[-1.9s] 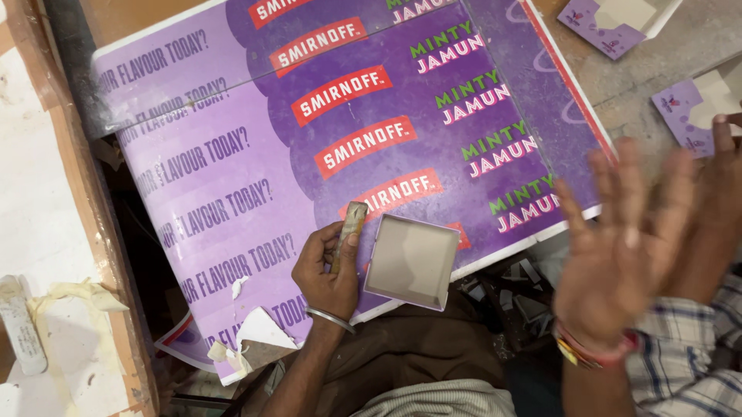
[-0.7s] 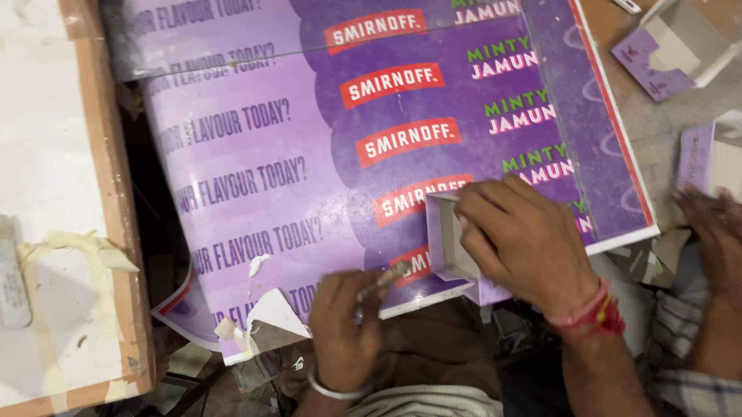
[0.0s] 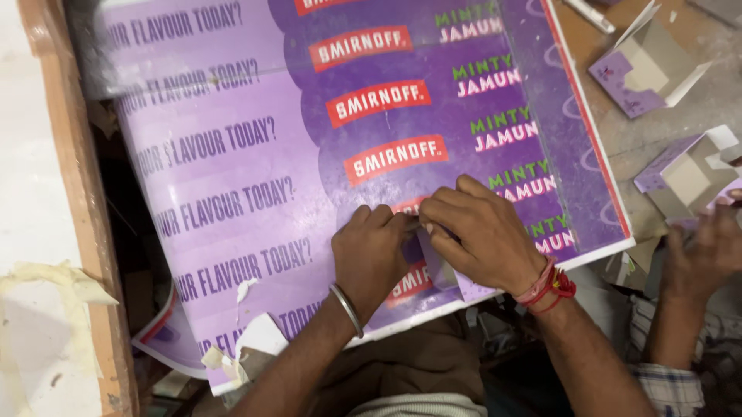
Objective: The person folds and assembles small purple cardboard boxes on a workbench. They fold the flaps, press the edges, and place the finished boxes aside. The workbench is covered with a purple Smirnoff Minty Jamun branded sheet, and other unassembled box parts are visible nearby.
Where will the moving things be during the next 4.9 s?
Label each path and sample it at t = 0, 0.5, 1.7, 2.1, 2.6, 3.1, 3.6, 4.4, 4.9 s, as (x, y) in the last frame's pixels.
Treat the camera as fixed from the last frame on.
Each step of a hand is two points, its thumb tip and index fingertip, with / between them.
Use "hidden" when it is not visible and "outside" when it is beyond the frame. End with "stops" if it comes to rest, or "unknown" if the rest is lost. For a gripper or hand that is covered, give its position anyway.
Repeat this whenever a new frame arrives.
small purple cardboard box: (453, 262) (454, 261) (455, 277) (475, 288) (455, 287) (463, 279) (462, 281) (465, 275) (467, 274)
flat metal creasing tool: (407, 225) (408, 224) hidden (421, 273) (409, 275) (423, 267) (434, 279) (445, 313) (446, 295)
left hand: (399, 244)/(407, 233) (403, 239)/(406, 229) (413, 318)/(422, 299) (414, 285)/(415, 272) (416, 275)/(403, 278) (418, 279)/(414, 275) (426, 294)/(423, 289) (437, 317)/(434, 312) (435, 314)/(435, 302)
right hand: (433, 230)/(435, 225) (432, 228)/(433, 225) (421, 244)/(420, 219) (476, 311)/(500, 309) (463, 314)/(477, 312) (464, 306)/(486, 305) (466, 307)/(492, 308) (465, 299)/(493, 299) (467, 295)/(494, 298)

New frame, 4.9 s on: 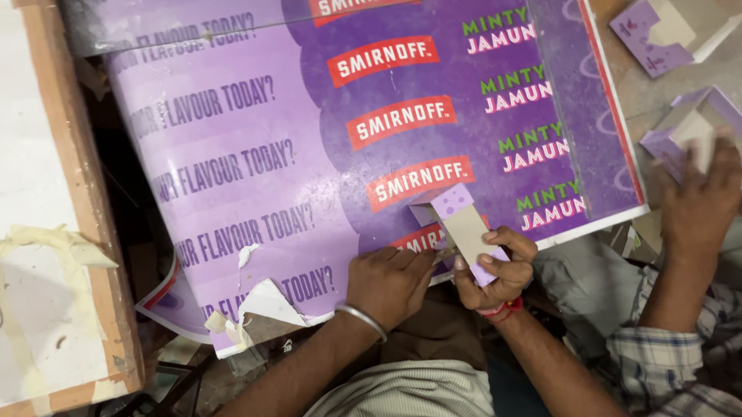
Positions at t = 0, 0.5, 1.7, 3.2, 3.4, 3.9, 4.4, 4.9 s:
small purple cardboard box: (461, 234) (459, 240) (422, 241) (372, 275) (370, 271) (406, 240) (425, 251) (413, 258)
flat metal creasing tool: (441, 255) (431, 268) (351, 222) (395, 298) (340, 257) (342, 263) (312, 234) (312, 234)
left hand: (430, 273)/(430, 262) (430, 275)/(418, 281) (354, 237)/(347, 226) (384, 313)/(380, 300) (339, 278)/(335, 278) (335, 270)/(338, 263) (317, 246)/(306, 237) (316, 244)/(306, 235)
right hand: (461, 256)/(489, 257) (465, 258)/(493, 262) (423, 273)/(430, 252) (363, 272)/(356, 252) (366, 275)/(359, 253) (422, 212)/(417, 179) (443, 200)/(419, 194) (424, 217)/(412, 193)

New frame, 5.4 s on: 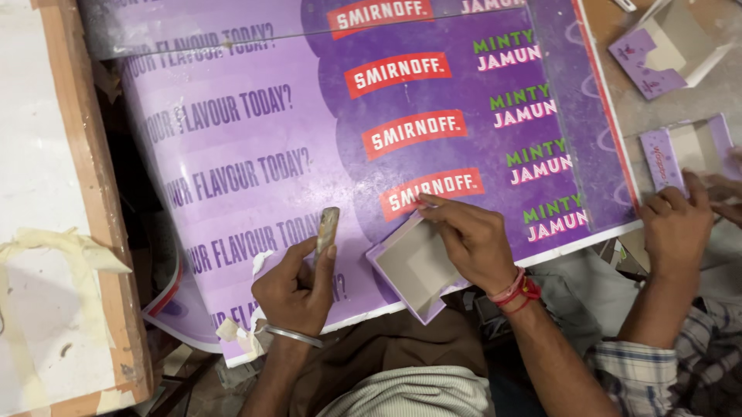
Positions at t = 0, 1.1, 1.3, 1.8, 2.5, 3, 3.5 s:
flat metal creasing tool: (326, 235) (318, 234) (320, 235) (316, 225) (322, 223) (318, 220) (314, 218)
left hand: (329, 247)/(320, 238) (324, 247)/(311, 238) (325, 246)/(312, 239) (318, 239)/(308, 232) (325, 238)/(309, 231) (323, 232)/(307, 227) (319, 232)/(305, 225)
right hand: (442, 218)/(424, 210) (424, 207)/(417, 196) (420, 208)/(416, 200) (412, 216)/(407, 209) (434, 198)/(435, 184) (433, 188)/(472, 137) (419, 201)/(418, 185)

